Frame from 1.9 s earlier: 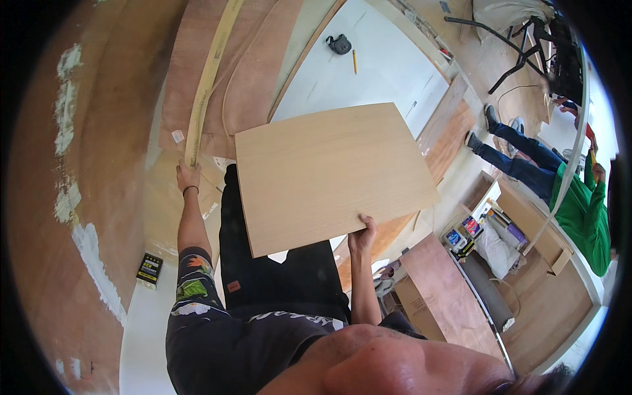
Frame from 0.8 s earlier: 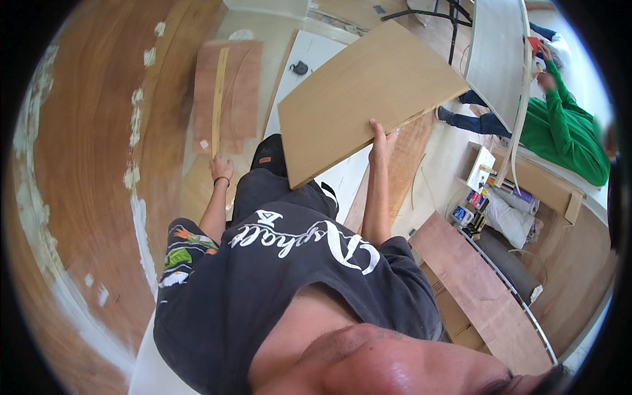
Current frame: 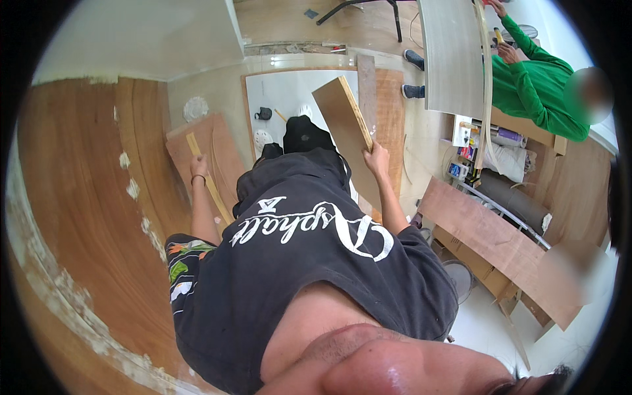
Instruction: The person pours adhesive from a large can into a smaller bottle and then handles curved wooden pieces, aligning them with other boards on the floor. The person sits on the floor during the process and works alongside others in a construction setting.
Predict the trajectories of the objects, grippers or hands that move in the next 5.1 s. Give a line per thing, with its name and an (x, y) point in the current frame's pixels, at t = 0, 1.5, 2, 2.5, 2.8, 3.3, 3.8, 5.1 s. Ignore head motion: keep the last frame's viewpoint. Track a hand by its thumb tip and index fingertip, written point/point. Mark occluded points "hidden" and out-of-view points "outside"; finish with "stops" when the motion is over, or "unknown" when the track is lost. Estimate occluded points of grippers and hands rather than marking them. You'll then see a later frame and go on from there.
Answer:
thick rectangular plywood board: (348, 133) outside outside outside outside outside outside outside
left hand: (204, 153)/(203, 157) (229, 20)/(228, 26) (206, 37)/(203, 48) (187, 29)/(192, 34) (185, 26)/(185, 31) (179, 28)/(179, 35) (194, 15)/(186, 15) (189, 10)/(182, 8)
right hand: (363, 149)/(369, 141) outside outside outside outside outside outside outside

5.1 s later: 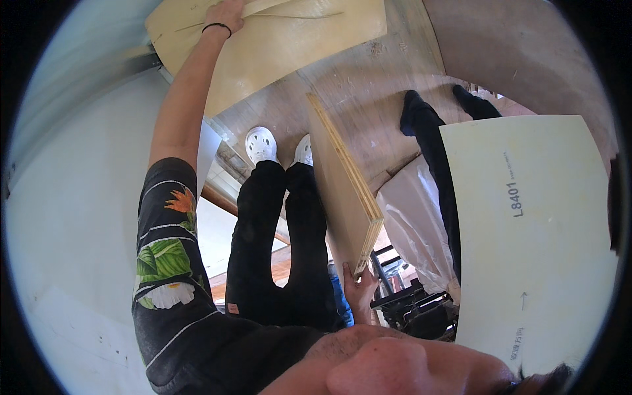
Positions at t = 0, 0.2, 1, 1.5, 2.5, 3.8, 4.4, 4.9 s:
thick rectangular plywood board: (344, 193) (342, 192) (325, 189) (311, 189) (322, 118) (335, 149) (338, 236) (313, 268)
bunch of pale veneer strips: (272, 8) outside (271, 30) outside outside (183, 40) (225, 329) (223, 275)
left hand: (235, 14)/outside (234, 4)/outside outside outside (219, 3)/outside (238, 63)/(210, 61) (228, 289)/(209, 276) (216, 209)/(200, 199)
right hand: (345, 266)/(354, 256) (345, 266)/(353, 257) (334, 262)/(346, 244) (343, 279)/(360, 260) (345, 207)/(357, 182) (350, 197)/(369, 179) (350, 262)/(367, 249) (320, 255)/(338, 244)

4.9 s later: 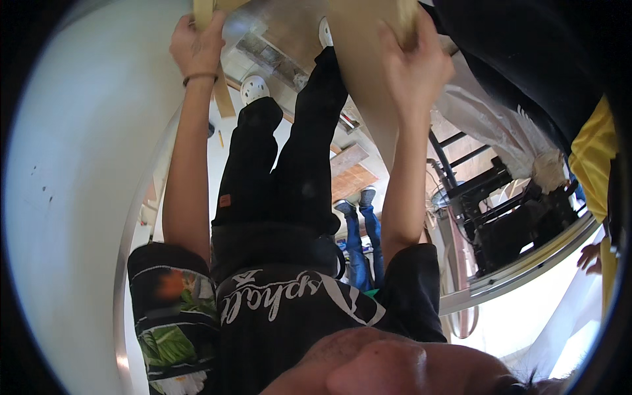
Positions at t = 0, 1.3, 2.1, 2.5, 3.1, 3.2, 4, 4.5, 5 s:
thick rectangular plywood board: (373, 64) (269, 164) (275, 264) (265, 300) (229, 290) (221, 287) (223, 323) (236, 348) (227, 322)
thin yellowish veneer sheet: hidden hidden hidden hidden hidden hidden (243, 112) (189, 104) (93, 163)
bunch of pale veneer strips: (205, 12) (249, 67) (193, 141) (157, 162) (127, 156) (125, 145) (118, 145) stops
left hand: (224, 12)/(206, 19) (246, 118)/(230, 113) (189, 225)/(183, 223) (157, 245)/(148, 241) (133, 216)/(123, 213) (129, 204)/(116, 201) (144, 219)/(130, 195) (92, 219)/(91, 203) (103, 297)/(102, 293)
right hand: (381, 26)/(406, 10) (273, 160)/(298, 149) (270, 289)/(284, 291) (265, 326)/(276, 327) (242, 313)/(250, 314) (235, 312)/(243, 312) (240, 345)/(244, 347) (250, 368)/(253, 371) (248, 339)/(253, 341)

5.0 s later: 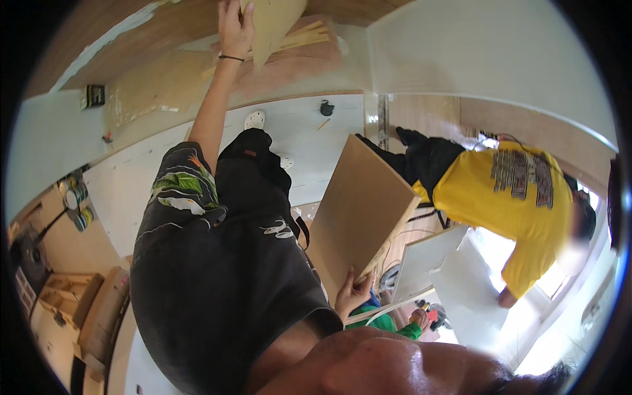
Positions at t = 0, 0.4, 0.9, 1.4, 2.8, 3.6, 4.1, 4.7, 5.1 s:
thick rectangular plywood board: (360, 212) (316, 179) (281, 117) (264, 101) (269, 186) (275, 133) (223, 164) (177, 175) (209, 189)
thin yellowish veneer sheet: (276, 20) (211, 23) (146, 91) (155, 91) stops
bunch of pale veneer strips: (301, 38) (301, 38) (301, 38) (301, 38) (258, 60) (273, 50) stops
left hand: (249, 5)/(241, 5) (153, 46)/(149, 43) (122, 94)/(116, 95) (103, 134)/(110, 154) (258, 65)/(261, 58) (244, 102)/(246, 83) (167, 124)/(162, 122) (173, 110)/(184, 110) (190, 145)/(199, 136)
right hand: (353, 269)/(367, 264) (320, 228)/(335, 223) (297, 163)/(310, 156) (279, 141)/(294, 129) (252, 218)/(261, 220) (271, 192)/(284, 183) (223, 183)/(230, 168) (199, 222)/(203, 207) (235, 256)/(247, 246)

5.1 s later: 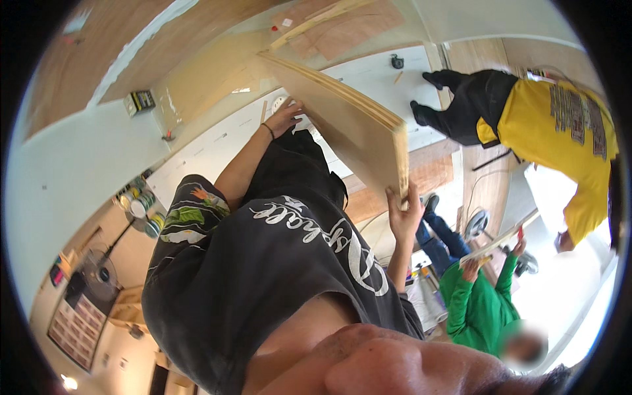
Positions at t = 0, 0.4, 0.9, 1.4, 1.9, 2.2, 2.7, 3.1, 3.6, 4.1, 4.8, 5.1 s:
thick rectangular plywood board: (351, 128) (331, 119) (285, 113) (263, 115) (269, 140) (253, 155) (242, 163) (234, 106) (199, 106) (196, 136) (180, 184) (175, 191)
left hand: (298, 101)/(297, 95) (283, 132)/(269, 121) (204, 163)/(202, 164) (191, 147)/(193, 149) (203, 115)/(205, 111) (227, 138)/(239, 125) (229, 130)/(240, 123) (212, 107)/(221, 99) (193, 119)/(192, 110) (198, 155)/(193, 155) (199, 191)/(198, 196) (188, 193)/(189, 199)
right hand: (389, 190)/(400, 177) (361, 167)/(367, 155) (308, 148)/(310, 133) (277, 153)/(286, 141) (263, 146)/(269, 132) (245, 143)/(248, 130) (241, 194)/(246, 191) outside outside unknown

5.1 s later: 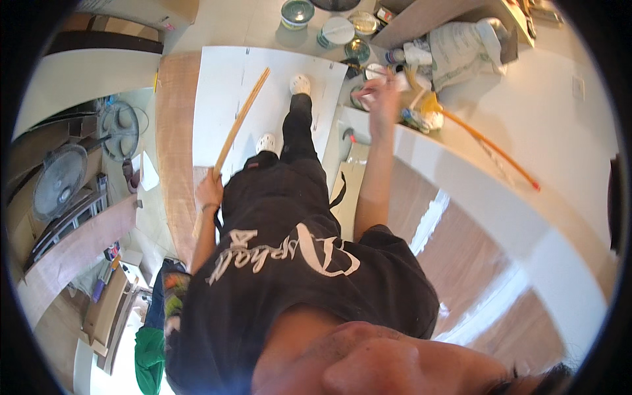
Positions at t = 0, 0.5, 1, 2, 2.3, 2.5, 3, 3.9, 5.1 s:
thick rectangular plywood board: (232, 138) (231, 130) (254, 160) (294, 201) (293, 212) (300, 219) (294, 221) (276, 299) (260, 301)
large green adhesive can: (297, 13) (297, 13) (293, 17) (256, 51) (234, 140) (235, 202) (254, 269) (257, 274) (257, 274)
left hand: (220, 174)/(213, 166) (233, 174)/(223, 176) (280, 192)/(269, 195) (324, 216)/(321, 227) (327, 208)/(326, 214) (325, 211)/(327, 214) (297, 215)/(308, 213) (293, 297)/(296, 298) (273, 299)/(269, 305)
right hand: (379, 88)/(379, 78) (298, 40)/(301, 28) (302, 17)/(308, 17) (260, 45)/(277, 37) (238, 123)/(243, 109) (238, 181)/(234, 169) (256, 253)/(250, 254) (252, 260)/(246, 255) (242, 299)/(242, 314)

